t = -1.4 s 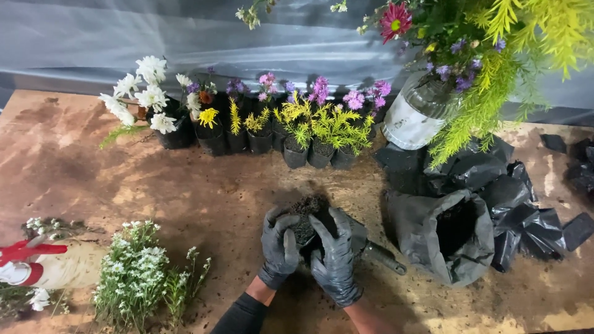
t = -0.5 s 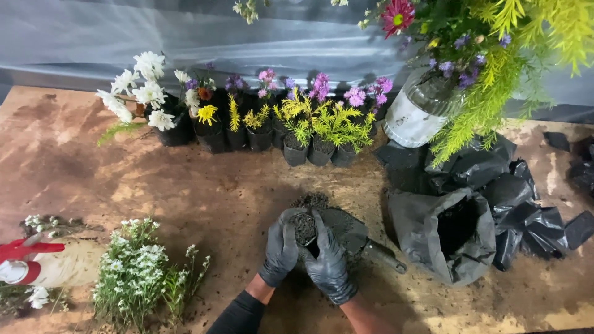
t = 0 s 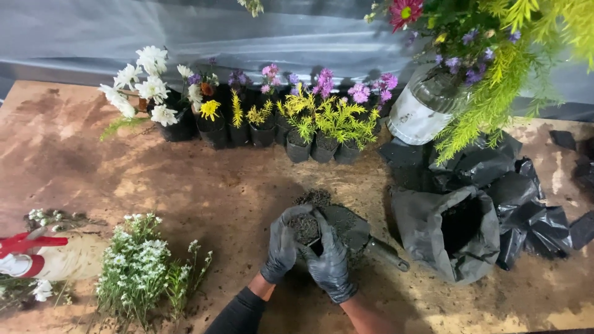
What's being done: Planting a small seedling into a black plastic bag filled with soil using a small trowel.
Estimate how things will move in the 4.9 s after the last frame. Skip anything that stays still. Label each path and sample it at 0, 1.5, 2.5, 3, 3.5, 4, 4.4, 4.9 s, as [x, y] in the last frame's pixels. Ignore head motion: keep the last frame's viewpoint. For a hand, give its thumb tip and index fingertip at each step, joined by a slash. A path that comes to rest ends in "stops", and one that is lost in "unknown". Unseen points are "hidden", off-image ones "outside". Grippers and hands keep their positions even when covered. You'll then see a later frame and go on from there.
small green seedling: [177, 287] [177, 287] [177, 287] [148, 289] [223, 232] [292, 192] [293, 204] [299, 208]
left hand: [287, 221]/[307, 210] [294, 233]/[300, 211] [176, 306]/[175, 302] [162, 305]/[162, 307] [235, 255]/[236, 253] [297, 207]/[299, 207] [296, 216]/[294, 215] [300, 219]/[300, 219]
right hand: [297, 240]/[316, 211] [322, 222]/[311, 207] [294, 244]/[312, 209] stops

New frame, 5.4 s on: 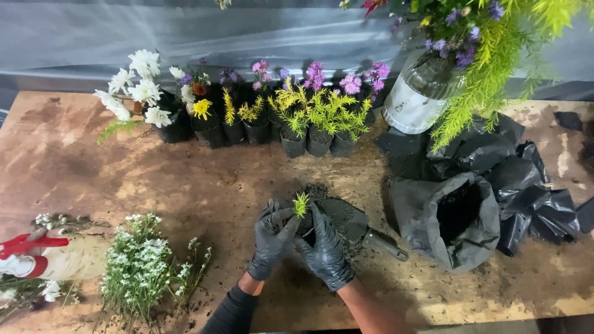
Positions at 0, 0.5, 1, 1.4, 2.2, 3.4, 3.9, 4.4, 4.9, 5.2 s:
small black soil-filled planting bag: [304, 227] [304, 227] [304, 228] [306, 231] [306, 232] [305, 228] [303, 231] [308, 213] [314, 213] [309, 210]
small green seedling: [301, 205] [301, 215] [287, 211] [300, 218] [304, 218] [310, 214] [311, 215] [306, 203] [305, 207] [320, 188]
left hand: [298, 215]/[298, 212] [295, 222]/[298, 216] [294, 219]/[288, 205] [296, 222]/[292, 224] [300, 223]/[301, 222] [299, 221]/[300, 219] [303, 224]/[303, 220] [306, 222]/[296, 188] [312, 220]/[310, 185] [323, 224]/[306, 180]
right hand: [296, 235]/[313, 204] [296, 234]/[311, 205] [294, 238]/[312, 204] [300, 236]/[307, 215] [301, 237]/[312, 213] [300, 236]/[318, 214] [292, 236]/[316, 210] [303, 224]/[317, 191] [311, 219]/[315, 199] [312, 206]/[319, 203]

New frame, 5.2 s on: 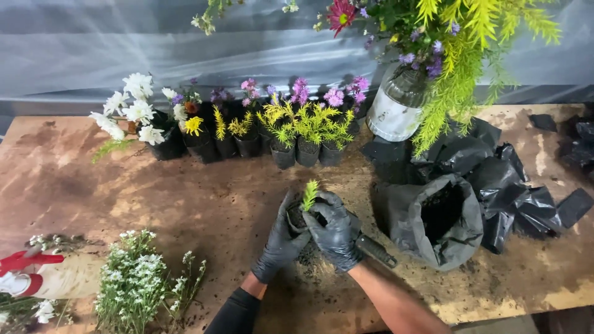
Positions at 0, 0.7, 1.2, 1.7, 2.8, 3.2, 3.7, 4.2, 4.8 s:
small green seedling: [309, 196] [312, 201] [310, 203] [298, 212] [307, 208] [310, 211] [303, 204] [302, 207] [317, 203]
left hand: [313, 230]/[295, 189] [306, 231]/[290, 188] [308, 231]/[299, 190] [307, 231]/[284, 193] [303, 233]/[299, 215] [305, 232]/[300, 212] [298, 233]/[296, 218] [301, 234]/[301, 219] [305, 235]/[305, 217]
right hand: [302, 213]/[308, 210] [305, 214]/[311, 212] [302, 215]/[309, 212] [314, 224]/[310, 206] [314, 224]/[311, 209] [312, 234]/[311, 228] [313, 231]/[309, 221] [318, 225]/[313, 213] [347, 239]/[353, 217]

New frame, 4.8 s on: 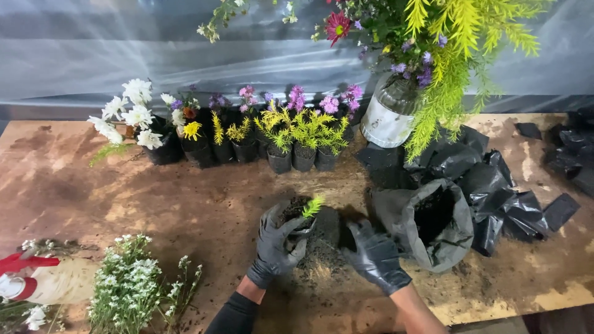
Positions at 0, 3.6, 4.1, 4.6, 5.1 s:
small green seedling: [313, 207] [301, 212] stops
small dark trowel: [342, 238] [340, 241] [351, 222] [344, 227] [341, 245]
right hand: [342, 243]/[348, 220] [357, 254]/[378, 263] [374, 219]/[349, 225] [379, 227]/[340, 216] [367, 261]/[349, 252]

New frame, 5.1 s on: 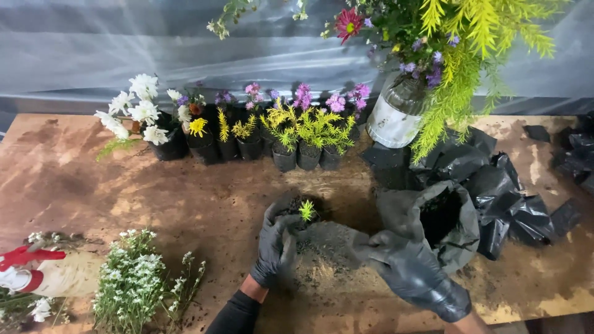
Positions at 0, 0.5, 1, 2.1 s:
small dark trowel: [344, 243] [351, 237] [355, 240] [360, 260]
left hand: [293, 235]/[298, 219] [300, 241]/[304, 222] [313, 236]/[292, 199] [310, 234]/[294, 211]
right hand: [371, 259]/[353, 250] [375, 255]/[356, 242] [370, 261]/[362, 247] [313, 233]/[309, 216]

